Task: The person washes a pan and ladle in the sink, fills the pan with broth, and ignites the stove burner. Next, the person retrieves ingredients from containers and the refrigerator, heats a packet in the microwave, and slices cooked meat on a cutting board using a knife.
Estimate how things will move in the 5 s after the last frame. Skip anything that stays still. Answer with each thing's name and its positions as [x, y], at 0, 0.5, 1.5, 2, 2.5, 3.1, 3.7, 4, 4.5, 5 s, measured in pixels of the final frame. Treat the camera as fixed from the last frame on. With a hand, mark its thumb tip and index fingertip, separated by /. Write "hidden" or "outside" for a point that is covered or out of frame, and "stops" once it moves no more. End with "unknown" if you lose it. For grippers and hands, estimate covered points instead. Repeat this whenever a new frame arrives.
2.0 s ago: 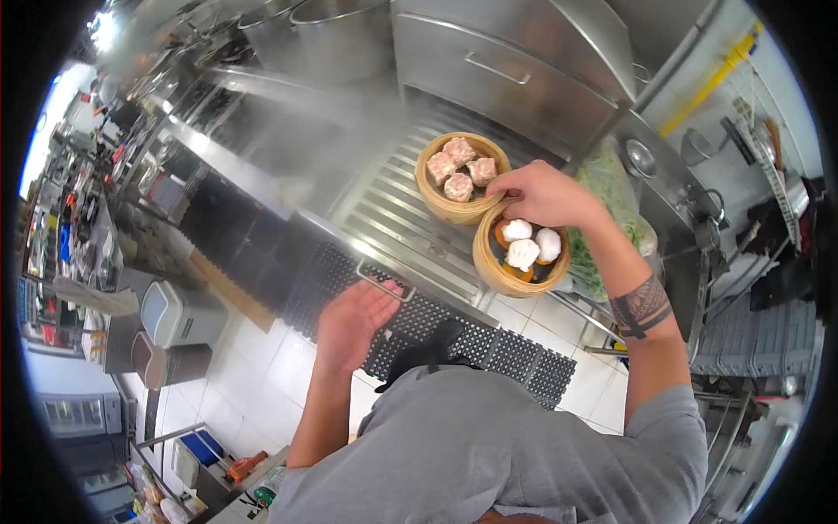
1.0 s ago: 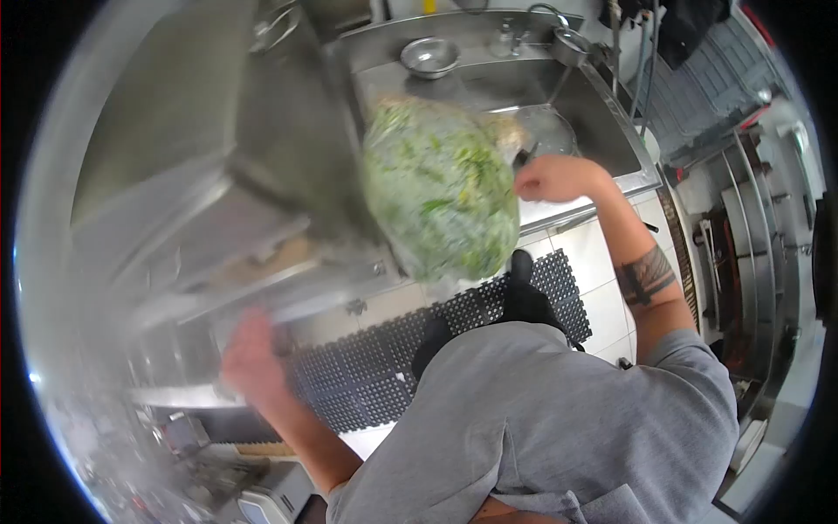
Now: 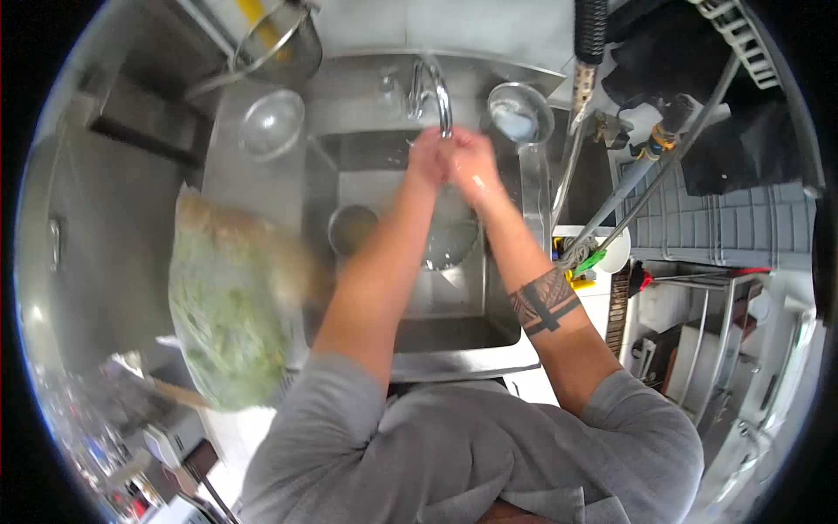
steel ladle with wooden handle: [381, 265] [402, 249] [403, 272] [392, 267] [342, 238] [385, 225] [392, 236] [431, 197] [465, 181] [429, 255]
soapy blue-green scouring pad: [516, 122] [490, 141] [436, 183] [459, 173] [440, 198] [423, 176] [518, 107] [509, 116] stops
left hand: [434, 123]/[450, 123] [389, 264]/[386, 258] [390, 293]/[399, 309] [370, 299]/[361, 297] [316, 259]/[322, 238] [365, 255]/[364, 231] [380, 227]/[394, 249] [409, 181]/[424, 184] [423, 162]/[428, 158] [429, 188]/[431, 185]
right hand: [437, 140]/[430, 141] [506, 115]/[508, 107] [436, 182]/[443, 170] [451, 148]/[435, 154] [449, 198]/[446, 178] [421, 174]/[419, 170] [507, 109]/[524, 107] [432, 156]/[427, 155] [422, 138]/[415, 152] [407, 157]/[419, 152]

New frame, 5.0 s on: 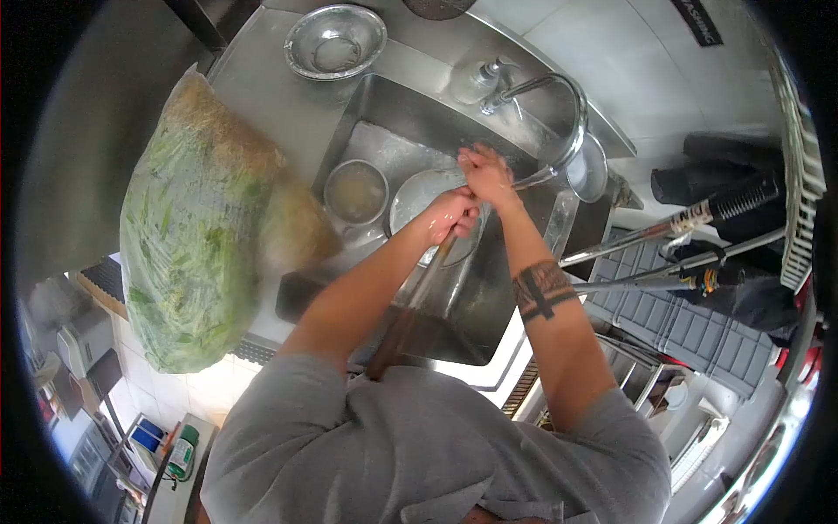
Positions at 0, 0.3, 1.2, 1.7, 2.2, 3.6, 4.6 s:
steel ladle with wooden handle: [437, 255] [411, 274] [415, 273] [460, 265] [403, 229] [282, 84] [282, 84]
frying pan with black handle: [431, 214] [431, 214] [431, 214] [431, 214] [431, 214] [431, 214] [450, 243]
soapy blue-green scouring pad: [581, 170] [581, 170] [581, 170] [581, 170] [581, 170] [585, 159] [466, 236]
left hand: [478, 197]/[481, 193] [451, 204]/[463, 201] [448, 231]/[447, 230] [486, 225]/[488, 222] [429, 237]/[433, 223] [500, 175]/[490, 177] [422, 307]/[402, 306]
right hand: [466, 151]/[475, 150] [482, 147]/[464, 146] [471, 161]/[459, 158] [488, 155]/[485, 152] [501, 151]/[476, 149] [579, 160]/[586, 150] [479, 233]/[476, 220]

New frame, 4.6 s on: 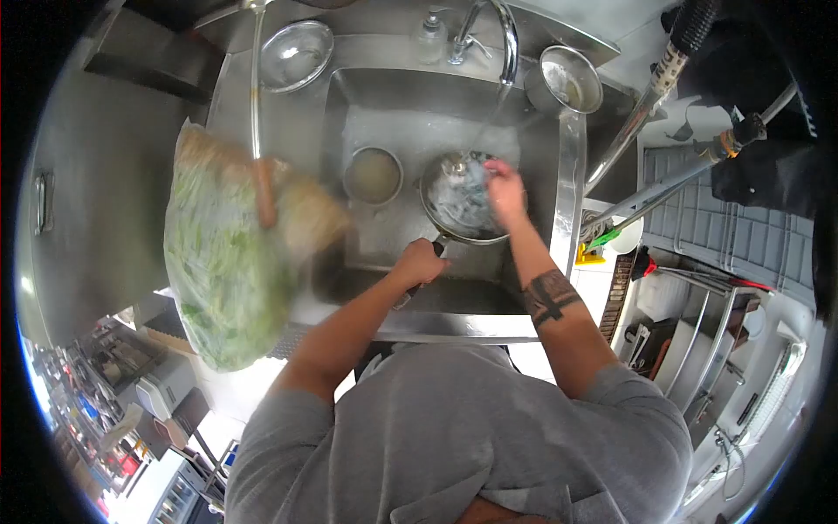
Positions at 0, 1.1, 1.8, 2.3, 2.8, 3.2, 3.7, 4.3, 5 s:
frying pan with black handle: [469, 196] [457, 175] [461, 172] [465, 172] [459, 170] [463, 166] [458, 138] [442, 126] [438, 156]
soapy blue-green scouring pad: [478, 183] [451, 195] [436, 149] [443, 155] [427, 185] [427, 168] [584, 67] [563, 82] [563, 82]
left hand: [449, 262]/[431, 266] [426, 239]/[416, 243] [437, 237]/[423, 246] [439, 238]/[427, 248] [428, 237]/[420, 244] [440, 239]/[426, 245] [465, 136]/[479, 158] [466, 100]/[481, 92] [432, 228]/[427, 228]
right hand: [490, 177]/[483, 165] [453, 206]/[451, 195] [441, 152]/[438, 144] [441, 163]/[439, 153] [430, 188]/[424, 178] [426, 170]/[424, 160] [591, 86]/[593, 80] [453, 79]/[445, 102] [478, 122]/[479, 123]

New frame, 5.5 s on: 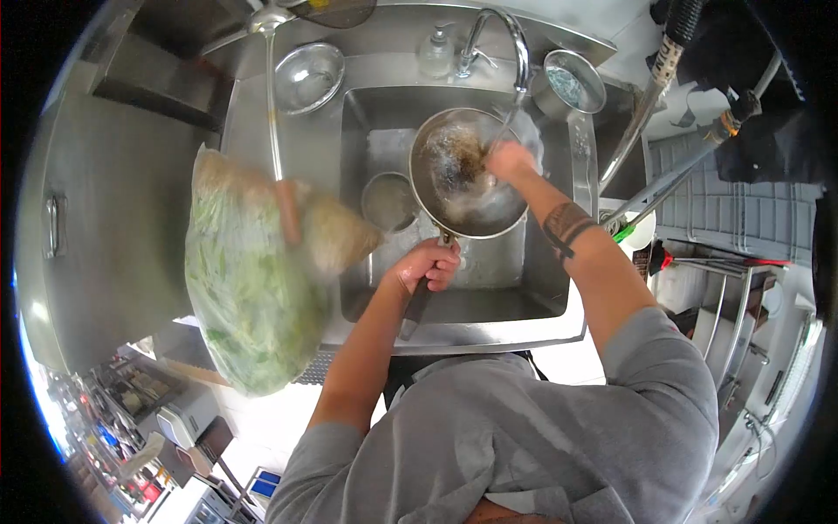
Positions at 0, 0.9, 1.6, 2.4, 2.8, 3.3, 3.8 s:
curved chrome faucet: [513, 29] [513, 29] [513, 29] [513, 29] [513, 29] [507, 39] [494, 20]
frying pan with black handle: [471, 173] [503, 177] [459, 176] [462, 153] [473, 153] [487, 201] [450, 251]
left hand: [458, 254]/[454, 250] [486, 256]/[483, 251] [450, 251]/[447, 249] [451, 224]/[444, 221] [478, 228]/[478, 230] [480, 285]/[476, 280] [412, 332]/[407, 324]
right hand: [493, 163]/[494, 158] [463, 166]/[462, 143] [485, 182]/[490, 185] [464, 155]/[452, 151] [483, 119]/[475, 117] [489, 67]/[485, 66] [489, 74]/[492, 70]

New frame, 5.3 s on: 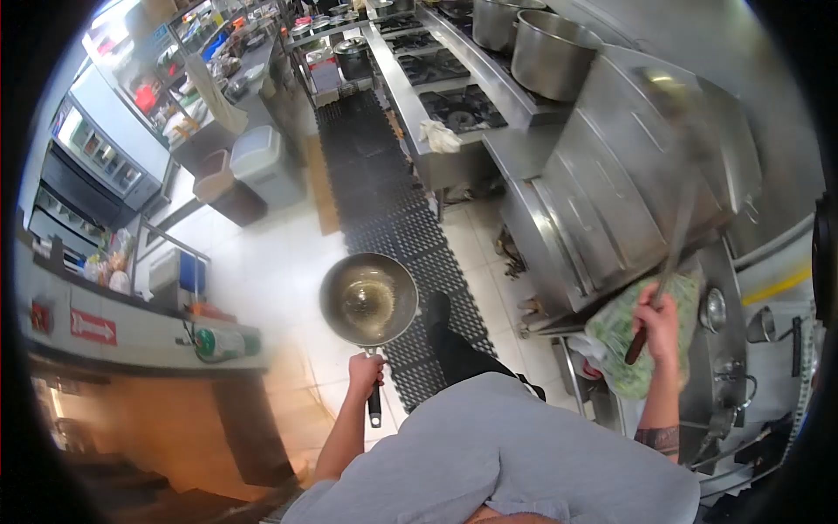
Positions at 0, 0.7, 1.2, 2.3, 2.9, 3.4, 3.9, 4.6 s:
steel ladle with wooden handle: [680, 229] [376, 86] outside [551, 10] [545, 25] [539, 3] outside [500, 12]
frying pan with black handle: [369, 300] [327, 121] [423, 76] [454, 73] [473, 48] [479, 24] [474, 11] [479, 12]
left hand: [382, 357]/[379, 361] [309, 160]/[308, 163] [387, 96]/[384, 97] [414, 64]/[410, 65] [430, 44]/[426, 44] [437, 29]/[435, 30] [438, 19]/[434, 18] [438, 18]/[435, 18]
right hand: [637, 305]/[645, 299] [374, 116]/[378, 119] [516, 4]/[521, 3] [546, 8]/[547, 8] [548, 19]/[548, 21] outside/[536, 2] outside [461, 15]/[483, 16]

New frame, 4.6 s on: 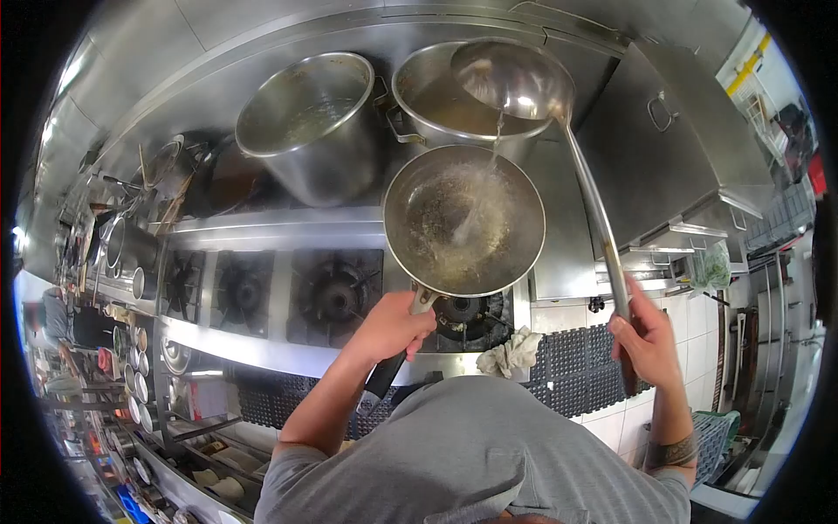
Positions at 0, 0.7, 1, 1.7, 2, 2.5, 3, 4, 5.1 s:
steel ladle with wooden handle: [600, 223] [527, 121] [514, 118] [573, 107] [623, 184] [612, 251] [540, 109] [568, 110] [518, 123]
left hand: [433, 320]/[424, 326] [430, 320]/[424, 322] [433, 319]/[426, 325] [446, 320]/[442, 321] [449, 322]/[442, 322] [439, 321]/[435, 320] [434, 319]/[430, 320] stops
right hand: [615, 322]/[620, 275] [524, 119]/[533, 125] [509, 104]/[513, 109] [605, 95]/[584, 112] [679, 182]/[672, 203] [650, 332]/[643, 280] [553, 122]/[551, 127] [602, 99]/[588, 112] [519, 121]/[523, 125]

